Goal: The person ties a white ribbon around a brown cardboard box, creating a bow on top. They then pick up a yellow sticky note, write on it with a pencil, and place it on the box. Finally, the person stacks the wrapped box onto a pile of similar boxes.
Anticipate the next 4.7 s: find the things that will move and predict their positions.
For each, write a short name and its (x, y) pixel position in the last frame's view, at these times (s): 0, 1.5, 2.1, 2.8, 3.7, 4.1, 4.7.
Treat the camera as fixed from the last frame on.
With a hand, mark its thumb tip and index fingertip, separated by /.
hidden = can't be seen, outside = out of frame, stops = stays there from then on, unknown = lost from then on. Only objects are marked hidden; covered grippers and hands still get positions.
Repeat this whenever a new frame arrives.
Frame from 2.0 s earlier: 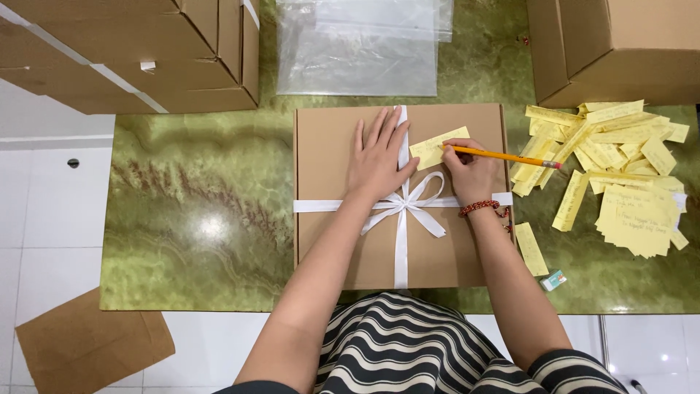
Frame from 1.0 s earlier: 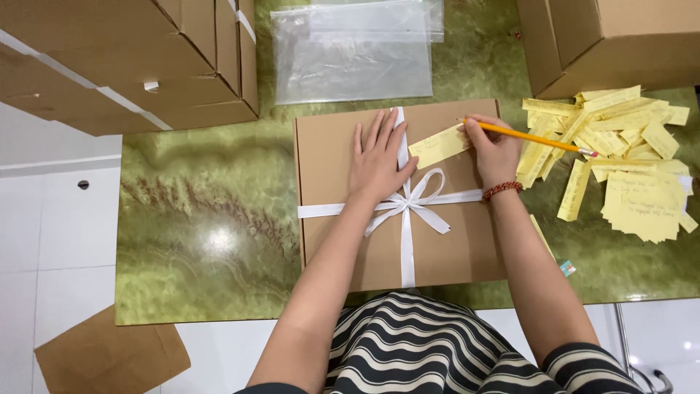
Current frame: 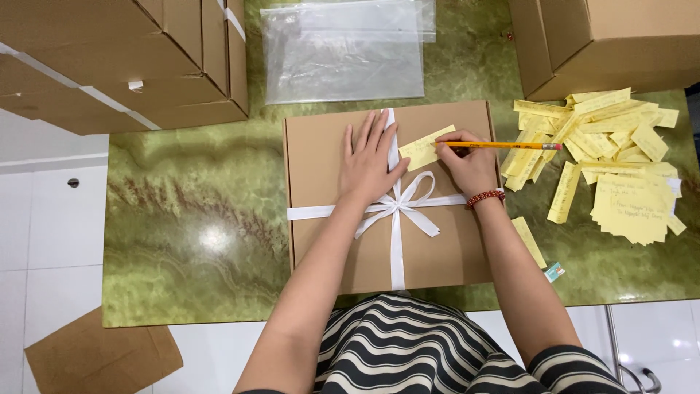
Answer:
right hand: (438, 146)/(435, 141) (448, 140)/(447, 134) (441, 145)/(438, 138) (443, 145)/(442, 141) (449, 142)/(448, 138) stops

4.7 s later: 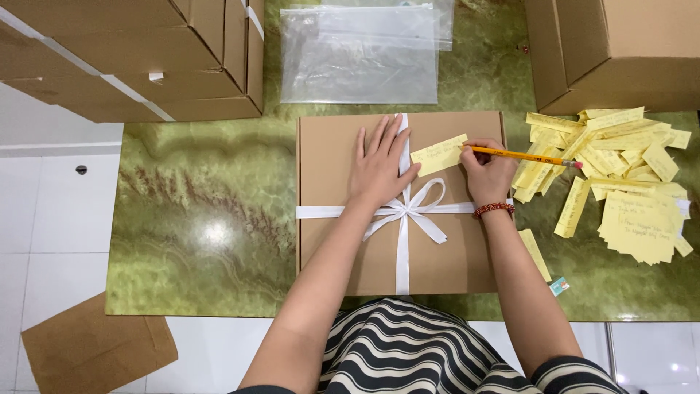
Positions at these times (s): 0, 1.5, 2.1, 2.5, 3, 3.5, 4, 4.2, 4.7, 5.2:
yellow pencil: (521, 155) (570, 170) (560, 193) stops
yellow sticky note: (440, 155) (440, 155) (441, 156) (442, 156) (454, 144) (429, 159) stops
left hand: (418, 165)/(407, 130) (418, 165)/(407, 130) (418, 166)/(407, 131) (403, 149)/(394, 129) (408, 172)/(402, 169) (404, 169)/(400, 167) (400, 175)/(393, 159) (399, 176)/(400, 167) (396, 185)/(406, 172) (397, 185)/(407, 172)
right hand: (464, 149)/(463, 145) (539, 174)/(542, 167) (463, 143)/(467, 134) (463, 142)/(465, 132) (479, 132)/(484, 126) (451, 145)/(456, 139) (436, 157)/(446, 134) (421, 184)/(415, 172) (448, 167)/(449, 150) (443, 168)/(449, 144)

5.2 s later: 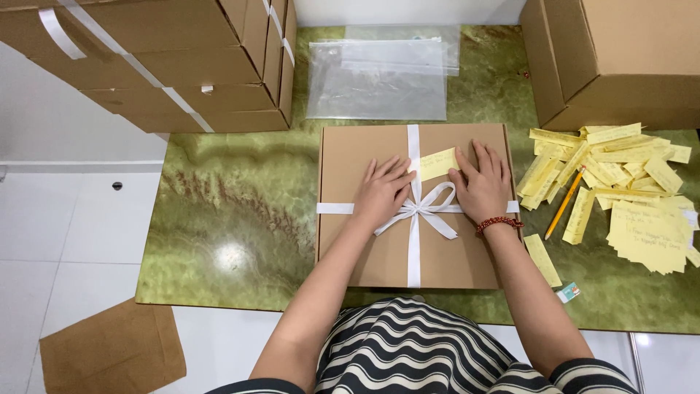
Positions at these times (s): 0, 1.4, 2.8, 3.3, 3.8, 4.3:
brown cardboard box with white ribbon bow: (416, 206) (421, 206) hidden outside outside hidden
left hand: (407, 186)/(417, 174) (315, 211)/(324, 218) unknown
right hand: (450, 171)/(455, 150) (537, 242)/(524, 231) unknown

